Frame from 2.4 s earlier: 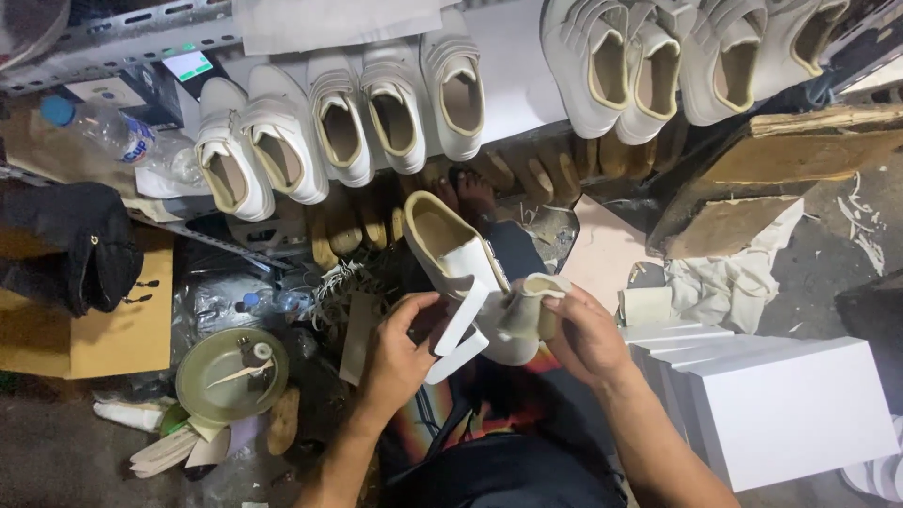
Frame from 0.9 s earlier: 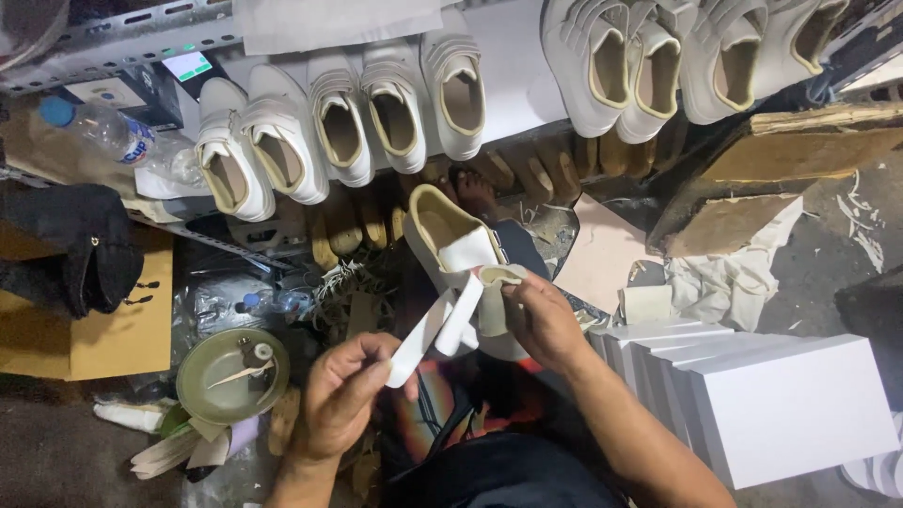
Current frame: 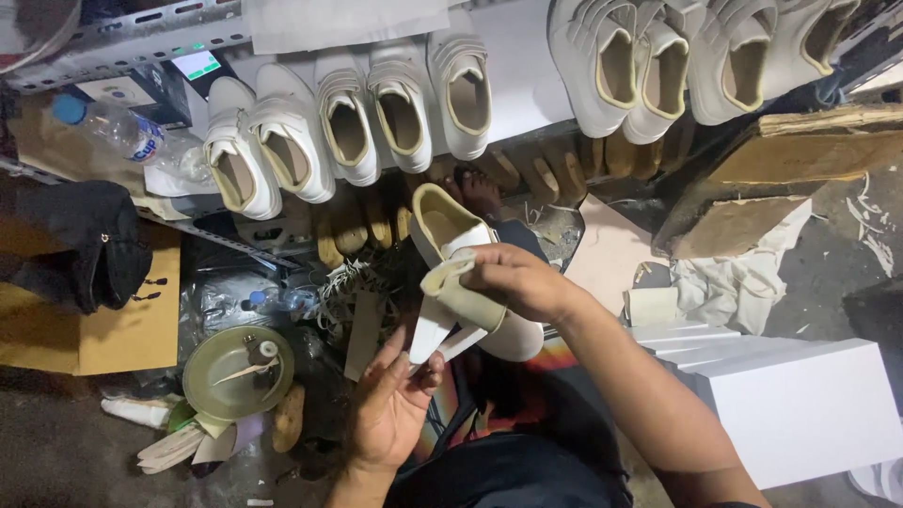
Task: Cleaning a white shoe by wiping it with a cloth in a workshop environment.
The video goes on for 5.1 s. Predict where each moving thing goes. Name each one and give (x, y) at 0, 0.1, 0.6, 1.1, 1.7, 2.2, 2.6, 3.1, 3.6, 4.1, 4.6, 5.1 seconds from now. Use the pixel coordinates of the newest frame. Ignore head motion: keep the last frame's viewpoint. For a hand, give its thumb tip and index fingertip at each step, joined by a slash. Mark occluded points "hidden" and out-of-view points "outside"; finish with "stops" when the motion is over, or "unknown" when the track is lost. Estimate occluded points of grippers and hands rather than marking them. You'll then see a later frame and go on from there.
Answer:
white strap sneaker: (471, 257) (469, 256) (465, 259) (462, 264) (470, 271) (468, 259) (473, 267) (478, 277) (483, 279) stops
folded beige wiping cloth: (461, 294) (462, 290) (442, 309) (464, 291) (480, 325) (437, 296) (436, 332) (493, 328) (421, 367) (436, 348) (393, 404) (404, 362)
left hand: (402, 363)/(409, 331) (405, 357)/(423, 317) (443, 412)/(419, 331) (376, 376)/(409, 335) (381, 370)/(423, 337) (395, 384)/(427, 339) (385, 377)/(383, 320) (364, 368)/(393, 309) (356, 364)/(391, 305) (359, 363)/(395, 307) (360, 353)/(402, 301) (357, 351)/(401, 301)
right hand: (463, 280)/(447, 283) (468, 274)/(449, 272) (440, 298)/(427, 305) (477, 285)/(454, 272) (493, 312)/(478, 315) (453, 285)/(437, 288) (441, 321)/(424, 322) (514, 323)/(496, 312) (444, 384)/(423, 359) (456, 364)/(435, 333) (411, 421)/(389, 389) (416, 384)/(405, 354)

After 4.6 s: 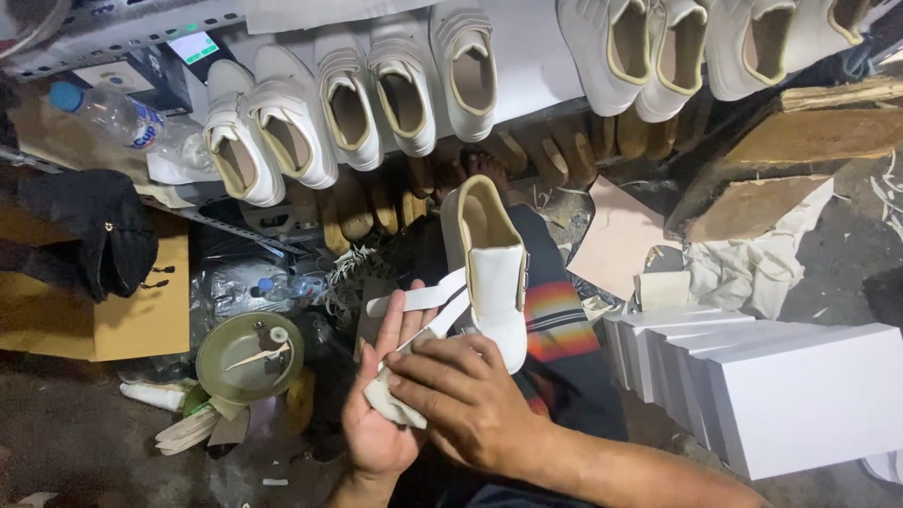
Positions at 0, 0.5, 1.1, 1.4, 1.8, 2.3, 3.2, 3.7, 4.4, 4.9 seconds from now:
folded beige wiping cloth: (394, 397) (405, 354) (395, 360) (387, 374) (412, 334) (465, 327) (490, 304) (453, 317) (422, 339) (467, 317)
left hand: (361, 345)/(404, 292) (358, 343)/(403, 292) (359, 338)/(411, 287) (353, 332)/(402, 279) (394, 352)/(396, 288) (364, 334)/(400, 284) (343, 332)/(380, 280) (349, 331)/(389, 279) (342, 324)/(385, 275) (347, 319)/(390, 272)
right hand: (412, 414)/(390, 381) (417, 376)/(406, 346) (406, 390)/(390, 363) (401, 398)/(386, 370) (438, 336)/(409, 317) (479, 338)/(468, 309) (511, 310)/(482, 292) (463, 329)/(460, 303) (446, 355)/(420, 328) (489, 315)/(476, 295)

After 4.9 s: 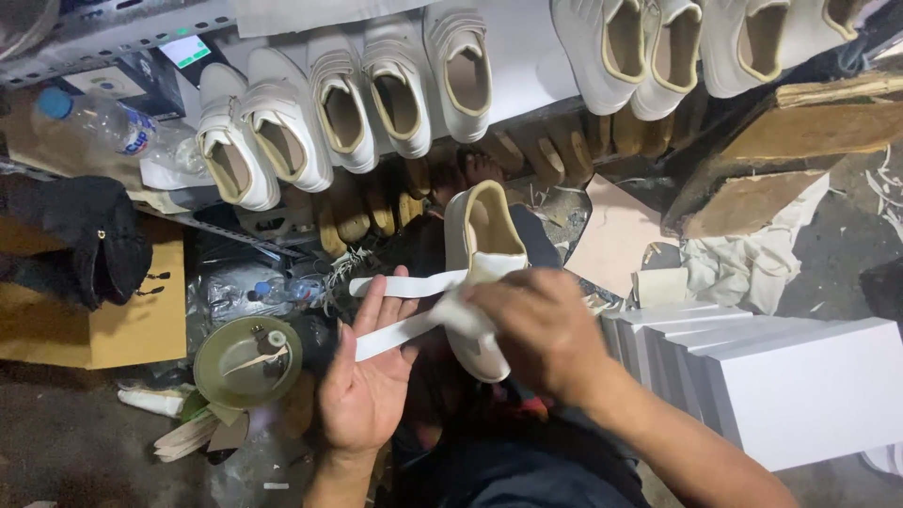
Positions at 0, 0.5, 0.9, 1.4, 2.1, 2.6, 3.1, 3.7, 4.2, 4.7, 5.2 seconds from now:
folded beige wiping cloth: (463, 319) (458, 318) (431, 333) (424, 330) (415, 338) (424, 335) (415, 351) (380, 386) (379, 375) (507, 409) (538, 279)
left hand: (342, 324)/(384, 276) (341, 322)/(385, 272) (335, 330)/(378, 275) (335, 329)/(377, 275) (329, 327)/(370, 274) (340, 330)/(380, 276) (350, 337)/(388, 278) (342, 334)/(401, 278) (331, 335)/(397, 275) (365, 319)/(405, 271) (420, 283)/(421, 256)
right hand: (486, 317)/(472, 297) (491, 316)/(463, 295) (446, 349)/(433, 316) (447, 345)/(429, 323) (438, 353)/(419, 328) (470, 352)/(432, 321) (438, 370)/(423, 337) (404, 417)/(383, 372) (398, 393)/(378, 364) (527, 410)/(491, 400) (561, 289)/(543, 264)

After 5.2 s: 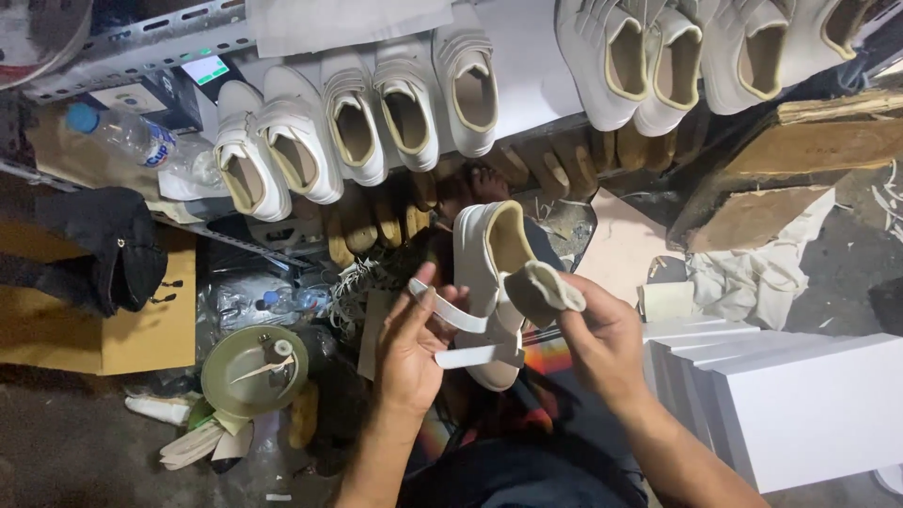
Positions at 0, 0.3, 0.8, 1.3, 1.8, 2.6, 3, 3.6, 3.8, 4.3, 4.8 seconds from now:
white strap sneaker: (490, 291) (500, 287) (525, 230) (507, 247) (492, 266) (488, 260) (463, 248) (482, 250) (483, 252) stops
folded beige wiping cloth: (542, 292) (590, 279) (596, 362) (552, 339) (640, 280) (468, 313) (468, 264) (453, 311) (455, 310) (471, 318) (458, 328)
left hand: (426, 295)/(428, 268) (424, 290)/(446, 271) (425, 258)/(444, 219) (429, 316)/(443, 281) (418, 383)/(422, 367) (449, 339)/(465, 310) (456, 340)/(479, 345) (455, 337)/(463, 360) (458, 341)/(472, 326) (455, 344)/(470, 308) (457, 352)/(469, 365)
right hand: (564, 302)/(546, 278) (607, 283)/(594, 277) (616, 362)/(603, 376) (570, 338)/(549, 326) (662, 285)/(645, 271) (490, 316)/(474, 293) (502, 263)/(470, 246) (491, 322)/(460, 305) (479, 321)/(459, 289) (507, 321)/(465, 298) (494, 335)/(459, 314)

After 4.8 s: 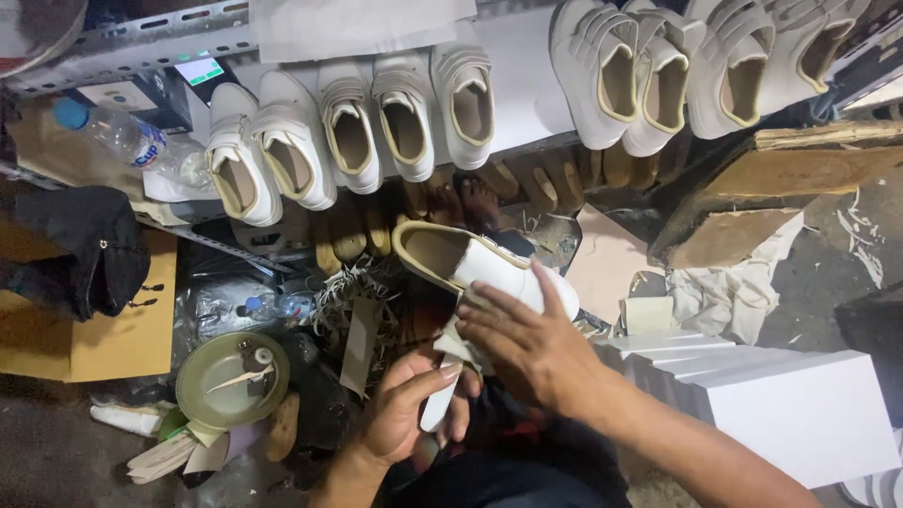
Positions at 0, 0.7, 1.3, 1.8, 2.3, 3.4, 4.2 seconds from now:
folded beige wiping cloth: (457, 340) (452, 334) (445, 382) (451, 392) (456, 412) (466, 417) (457, 410)
left hand: (455, 364)/(466, 378) (459, 375)/(474, 381) (378, 345)/(462, 323) (368, 349)/(474, 338) (367, 347)/(470, 342) stops
right hand: (494, 348)/(459, 326) (467, 353)/(448, 322) (478, 408)/(443, 379) (475, 415)/(447, 390) (485, 438)/(453, 412) (495, 439)/(454, 411) (487, 432)/(454, 407)

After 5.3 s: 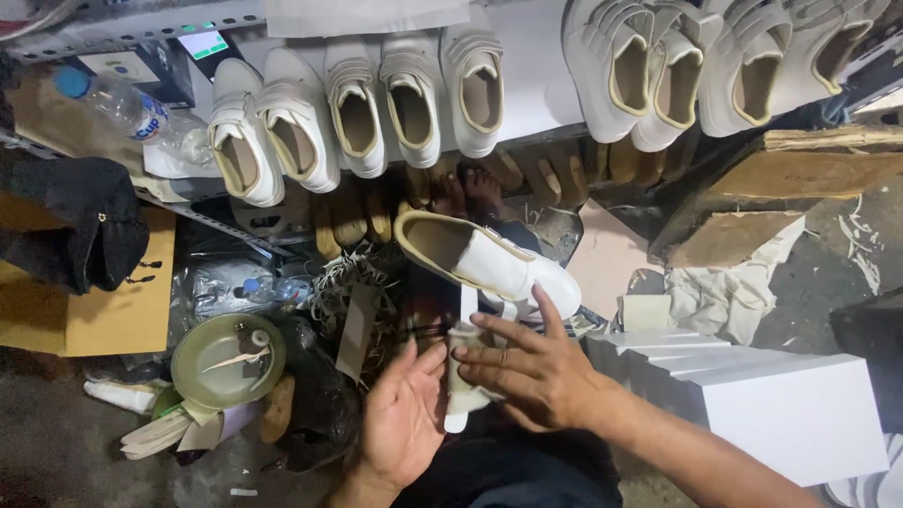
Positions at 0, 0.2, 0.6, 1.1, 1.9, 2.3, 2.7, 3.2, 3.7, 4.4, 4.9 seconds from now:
white strap sneaker: (488, 264) (488, 263) (487, 263) (478, 256) (479, 252) (478, 249) (478, 250) (485, 255) (485, 257) (480, 248) (468, 249)
folded beige wiping cloth: (466, 373) (467, 364) (464, 356) (461, 317) (484, 281) (486, 271) (460, 300) (458, 317) (480, 324) (478, 300) (482, 289)
left hand: (411, 338)/(480, 329) (458, 403)/(475, 337) (454, 381)/(466, 335) (452, 372)/(465, 345) (469, 293)/(477, 284) (483, 300)/(487, 283) (472, 312)/(477, 287) (480, 322)/(480, 291) (466, 312)/(475, 283) (476, 324)/(495, 296) (472, 335)/(489, 311)
right hand: (483, 393)/(461, 373) (488, 390)/(463, 367) (487, 383)/(458, 359) (492, 322)/(459, 305) (505, 299)/(479, 277) (512, 290)/(483, 270) (478, 314)/(460, 284) (476, 316)/(456, 300) (501, 320)/(471, 315) (482, 308)/(474, 289) (486, 308)/(484, 292)

